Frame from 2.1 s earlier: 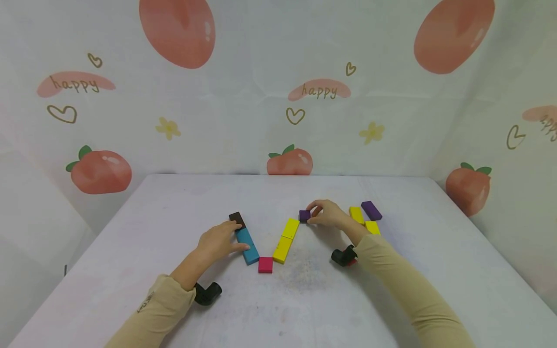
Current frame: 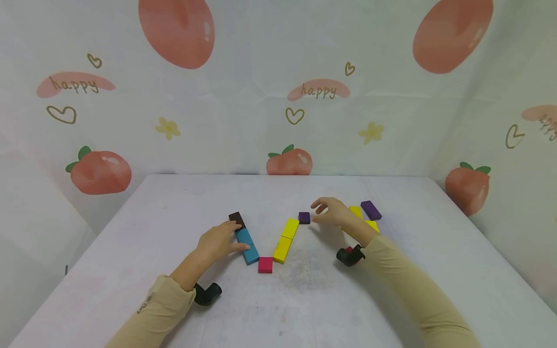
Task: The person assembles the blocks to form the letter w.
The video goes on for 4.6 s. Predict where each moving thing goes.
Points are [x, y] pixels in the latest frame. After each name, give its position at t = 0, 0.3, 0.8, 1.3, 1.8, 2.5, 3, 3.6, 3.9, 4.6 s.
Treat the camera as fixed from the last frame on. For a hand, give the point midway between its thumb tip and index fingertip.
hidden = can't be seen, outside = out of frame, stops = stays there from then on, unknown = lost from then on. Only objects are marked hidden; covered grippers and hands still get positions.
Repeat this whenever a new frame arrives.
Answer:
orange rectangular block: hidden [354, 232] [354, 232] [352, 231] [352, 230] [344, 228] [337, 229] [328, 231] [325, 231] [322, 230]
right hand: [310, 215] [323, 214] [345, 221] [349, 229] [349, 230] [340, 226] [333, 227] [324, 228] [321, 229] [317, 227]

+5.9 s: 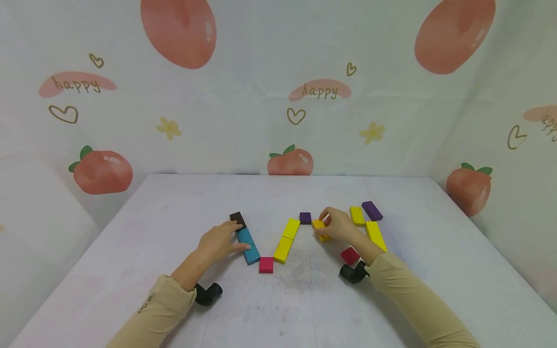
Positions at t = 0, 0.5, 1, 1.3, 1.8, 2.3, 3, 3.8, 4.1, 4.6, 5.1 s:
short yellow rectangular block: [358, 216] [358, 216] [358, 216] [358, 216] [358, 216] [357, 215] [356, 215] [346, 218] [340, 224] [333, 236] [332, 247]
right hand: [316, 227] [316, 228] [320, 226] [329, 221] [353, 216] [355, 218] [355, 217] [346, 222] [342, 229] [335, 243] [332, 252]

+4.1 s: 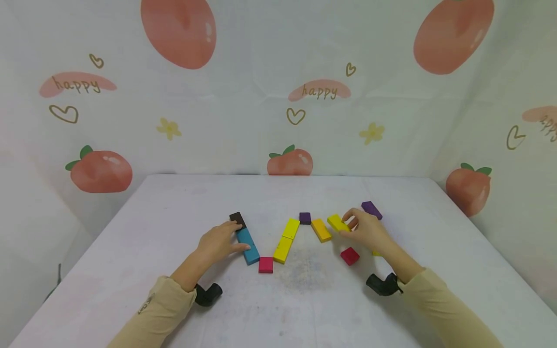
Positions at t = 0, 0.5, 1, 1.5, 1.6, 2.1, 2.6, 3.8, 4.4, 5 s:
short yellow rectangular block: [339, 224] [332, 236] [331, 247] stops
right hand: [341, 229] [334, 242] [331, 252] [332, 255] [333, 255] [334, 253] [334, 253] [332, 250] [331, 249] [349, 249]

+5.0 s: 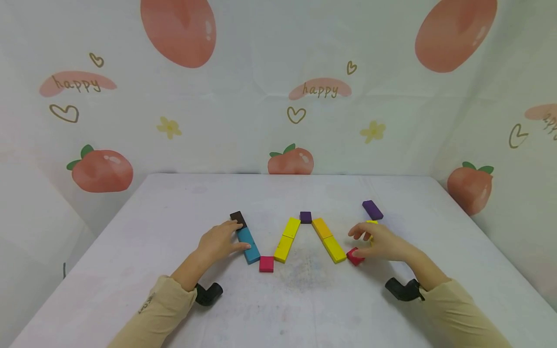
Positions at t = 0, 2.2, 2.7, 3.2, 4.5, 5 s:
right hand: [350, 248] [352, 268] [351, 268] [351, 269] [373, 239] [374, 240]

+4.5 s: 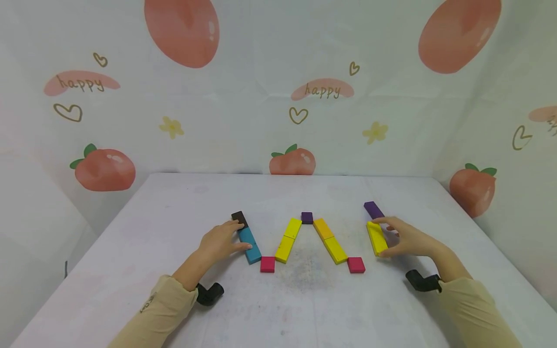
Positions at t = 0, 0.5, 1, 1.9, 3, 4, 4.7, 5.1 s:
long yellow rectangular block: [378, 238] [378, 238] [377, 238] [375, 237] [366, 240] stops
right hand: [374, 240] [375, 242] [377, 243] [374, 242] [365, 245] stops

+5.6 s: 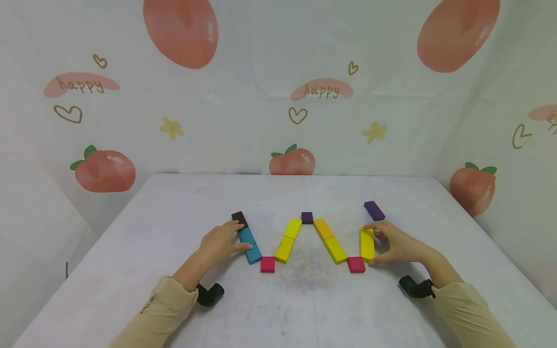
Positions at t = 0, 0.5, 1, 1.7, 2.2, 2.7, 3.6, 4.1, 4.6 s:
right hand: [366, 248] [365, 248] [368, 244] [378, 218] [375, 210] [369, 212] [371, 209] [368, 210] [366, 212]

